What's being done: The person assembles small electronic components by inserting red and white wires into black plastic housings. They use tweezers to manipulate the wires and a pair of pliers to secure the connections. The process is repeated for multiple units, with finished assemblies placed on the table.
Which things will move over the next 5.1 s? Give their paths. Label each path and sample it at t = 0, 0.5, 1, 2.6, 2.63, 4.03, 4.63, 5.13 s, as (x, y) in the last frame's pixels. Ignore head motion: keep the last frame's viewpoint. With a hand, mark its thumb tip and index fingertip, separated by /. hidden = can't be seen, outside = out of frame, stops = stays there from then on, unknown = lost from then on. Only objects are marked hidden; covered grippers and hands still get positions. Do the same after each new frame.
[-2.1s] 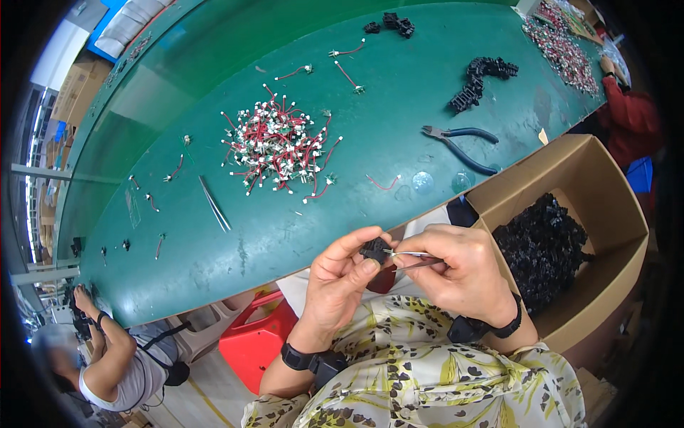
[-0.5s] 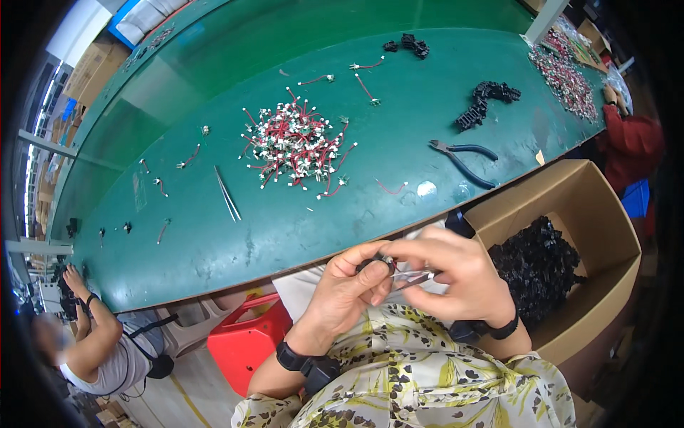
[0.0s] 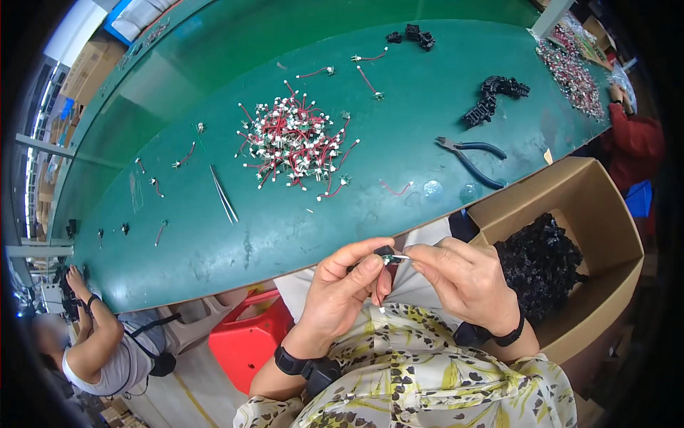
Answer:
metal tweezers: (404, 257) (410, 252) (405, 257) (392, 256) (394, 258) (412, 248) (385, 134) (415, 228)
black plastic housing: (385, 254) (391, 248) (394, 247) (103, 248) (103, 248) hidden hidden hidden
black plastic housing: hidden hidden hidden (330, 255) (337, 255) (380, 269) (348, 226) (346, 223)
red wire with white connector: (381, 287) (402, 283) (409, 280) hidden hidden hidden hidden hidden
red wire with white connector: (348, 153) (348, 153) (348, 153) (348, 153) (348, 153) (348, 153) (364, 143) (399, 237)
left hand: (370, 260)/(388, 241) (387, 262)/(392, 238) (390, 262)/(395, 242) (310, 234)/(327, 195) (317, 235)/(333, 195) (381, 277)/(394, 245) (351, 241)/(350, 204) (358, 234)/(343, 203)
right hand: (421, 267)/(415, 250) (427, 263)/(422, 245) (420, 267)/(416, 247) (359, 270)/(358, 233) (361, 272)/(360, 234) (395, 257)/(377, 239) (382, 151)/(384, 144) (408, 240)/(403, 229)

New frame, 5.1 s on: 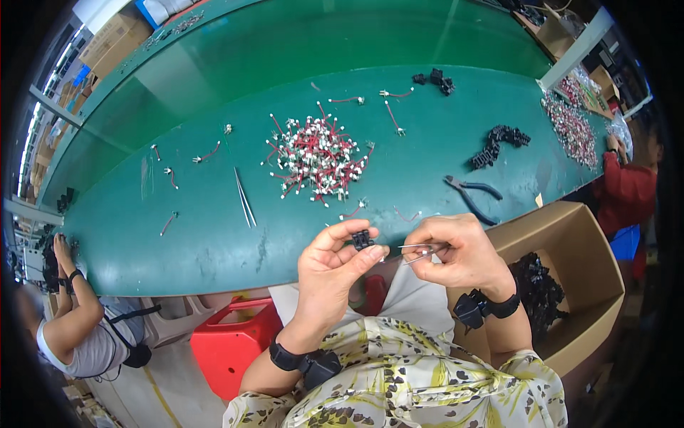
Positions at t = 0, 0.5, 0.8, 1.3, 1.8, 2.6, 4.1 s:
metal tweezers: (422, 250) (426, 261) (438, 256) (436, 261) (438, 253) (438, 293) (428, 295)
black plastic housing: (362, 240) (371, 254) (375, 259) (381, 259) (384, 253) (388, 264) (400, 277)
red wire with white connector: (408, 257) (416, 267) (422, 266) (420, 271) (421, 266) (436, 285) (436, 287)
left hand: (372, 251)/(361, 222) (384, 266)/(371, 235) (382, 272)/(378, 241) (392, 273)/(383, 241) (395, 266)/(386, 236) (391, 278)/(393, 245) (405, 294)/(409, 262)
right hand: (415, 260)/(412, 250) (401, 271)/(396, 265) (416, 267)/(408, 263) (418, 272)/(408, 271) (421, 267)/(410, 265) (423, 281)/(424, 269) (430, 287)/(428, 279)

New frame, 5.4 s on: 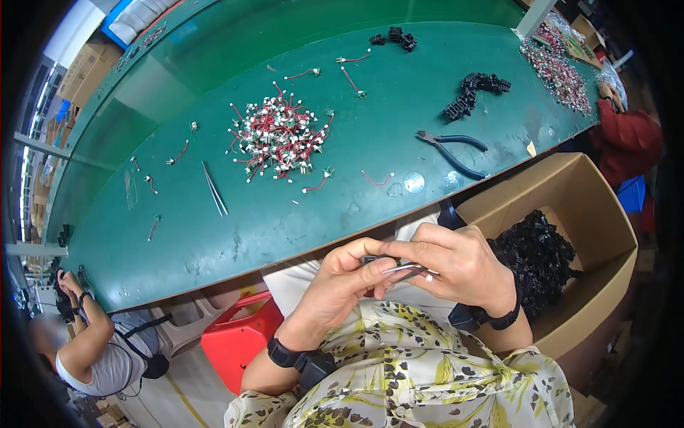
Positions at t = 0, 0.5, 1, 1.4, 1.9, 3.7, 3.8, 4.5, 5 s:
metal tweezers: (406, 271) (407, 251) (395, 254) (393, 255) (394, 251) (401, 244) (403, 242) (385, 254) (387, 200)
black plastic housing: (376, 260) (380, 250) (375, 256) (375, 258) (376, 257) (341, 241) (319, 241) (96, 241) (96, 241)
black plastic housing: hidden (356, 256) (351, 259) (353, 258) (355, 257) hidden hidden (322, 248) (330, 253)
red wire with white connector: (415, 271) (392, 270) (407, 263) (408, 263) (411, 259) (363, 236) (343, 234) hidden hidden
left hand: (378, 259)/(390, 247) (373, 252)/(388, 232) (384, 263)/(381, 235) (384, 264)/(384, 239) (387, 262)/(388, 239) (338, 246)/(333, 222) (321, 245)/(315, 222) (305, 246)/(332, 216) (313, 256)/(330, 232)
right hand: (412, 270)/(391, 242) (416, 260)/(414, 245) (417, 262)/(404, 246) (421, 261)/(404, 246) (414, 261)/(404, 243) (392, 251)/(388, 233) (393, 252)/(389, 233) (364, 264)/(358, 241) (372, 208)/(371, 190)

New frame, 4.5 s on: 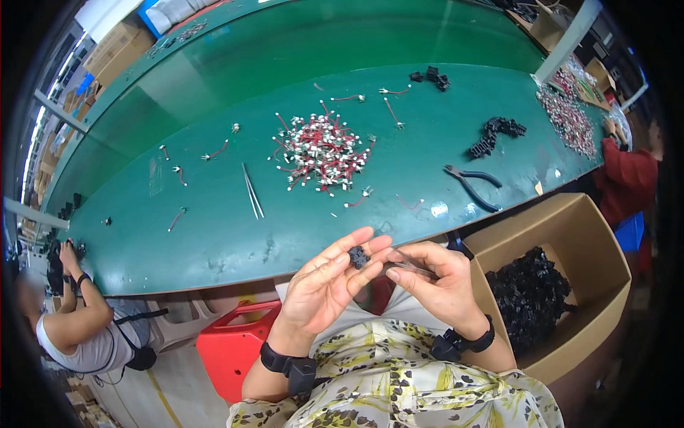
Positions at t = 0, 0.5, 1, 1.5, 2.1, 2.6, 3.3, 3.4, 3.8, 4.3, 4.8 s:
metal tweezers: (415, 267) (421, 220) (366, 203) (439, 250) (453, 278) (444, 281) (436, 274) (443, 267) (425, 285) (460, 254) (420, 263)
black plastic housing: (358, 257) (364, 263) (351, 245) (392, 238) (405, 261) (406, 260) (411, 269) (424, 261) (420, 274) (413, 261) (411, 254)
black plastic housing: hidden hidden hidden hidden hidden hidden hidden (395, 255) (391, 262) (385, 270) (385, 266)
red wire with white connector: (359, 201) (359, 201) (394, 221) (433, 245) (443, 273) (436, 271) (439, 276) (442, 278) (434, 293) (429, 272) (415, 264)
left hand: (346, 253)/(369, 230) (349, 264)/(366, 244) (349, 259)/(357, 233) (396, 255)/(386, 225) (400, 277)/(405, 244) (401, 278)/(403, 245) (398, 274)/(411, 252) (392, 260)/(401, 246) (407, 278)/(415, 268) (406, 269)/(412, 250) (407, 268)/(411, 249)
right hand: (395, 275)/(392, 254) (407, 226)/(408, 210) (383, 201)/(377, 194) (411, 253)/(413, 237) (430, 277)/(434, 260) (427, 276)/(425, 260) (416, 284)/(413, 253) (425, 276)/(424, 243) (427, 289)/(414, 259) (460, 264)/(462, 251) (430, 271)/(431, 256)

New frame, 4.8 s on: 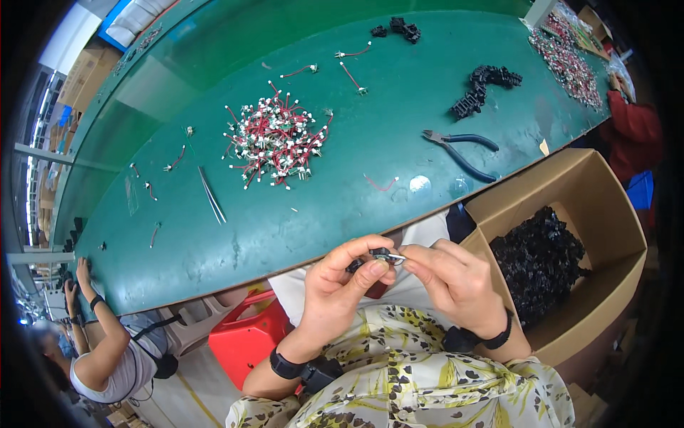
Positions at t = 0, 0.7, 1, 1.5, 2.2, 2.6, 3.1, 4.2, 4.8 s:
metal tweezers: (398, 258) (413, 236) (430, 191) (362, 80) (429, 181) (438, 226) (438, 256) (431, 252) (425, 252)
black plastic housing: (379, 254) (215, 236) (109, 281) stops
black plastic housing: (355, 265) (346, 247) (343, 240) (336, 227) (365, 224) (380, 248) (388, 239) (393, 245) (396, 247)
red wire with white connector: (391, 260) (230, 235) hidden hidden hidden hidden hidden hidden hidden
red wire with white connector: (352, 77) (352, 77) (352, 77) (345, 72) (401, 174) (417, 227) (424, 248) (429, 243) (422, 242)
left hand: (381, 266)/(386, 241) (206, 244)/(205, 229) (123, 272)/(111, 271) (333, 236)/(347, 204) (361, 231)/(369, 203) (388, 255)/(391, 232) (383, 242)/(390, 217) (386, 258)/(389, 225) (389, 261)/(393, 229)
right hand: (411, 266)/(409, 249) (406, 245)/(409, 227) (417, 200)/(440, 187) (357, 96)/(381, 85) (407, 199)/(400, 195) (413, 249)/(405, 237) (406, 259)/(408, 245) (412, 253)/(413, 240) (412, 254)/(414, 242)

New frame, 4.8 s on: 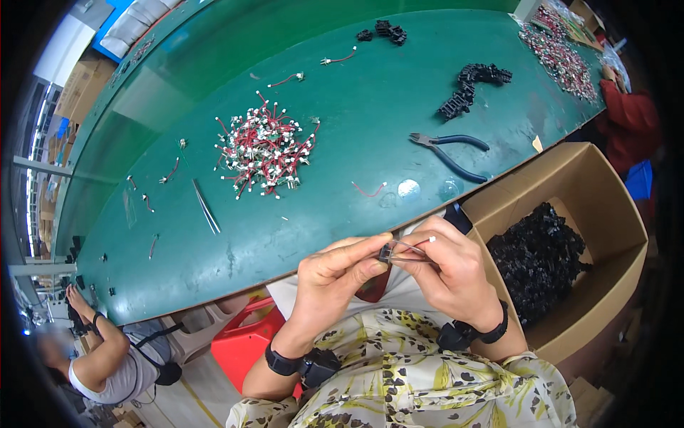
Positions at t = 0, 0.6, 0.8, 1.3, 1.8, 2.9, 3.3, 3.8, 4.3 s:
metal tweezers: (415, 257) (405, 261) (410, 258) (410, 259) (413, 253) (392, 267) (419, 235) (478, 98) (459, 105)
black plastic housing: (385, 253) (368, 258) (371, 259) (367, 252) (362, 276) (370, 259) (309, 248) (90, 277) (90, 277)
red wire with white connector: (410, 247) (404, 258) (407, 251) (399, 251) (398, 259) (378, 282) hidden hidden hidden
left hand: (380, 266)/(382, 234) (371, 259)/(381, 235) (378, 260)/(390, 237) (365, 250)/(380, 228) (374, 262)/(382, 234) (374, 273)/(376, 248) (315, 254)/(316, 237) (128, 267)/(111, 266) (444, 131)/(425, 96)
right hand: (402, 259)/(403, 247) (402, 262)/(399, 253) (408, 256)/(399, 247) (400, 257)/(395, 240) (390, 264)/(392, 248) (401, 275)/(395, 260) (415, 251)/(406, 242) (478, 133)/(471, 99) (455, 126)/(443, 97)

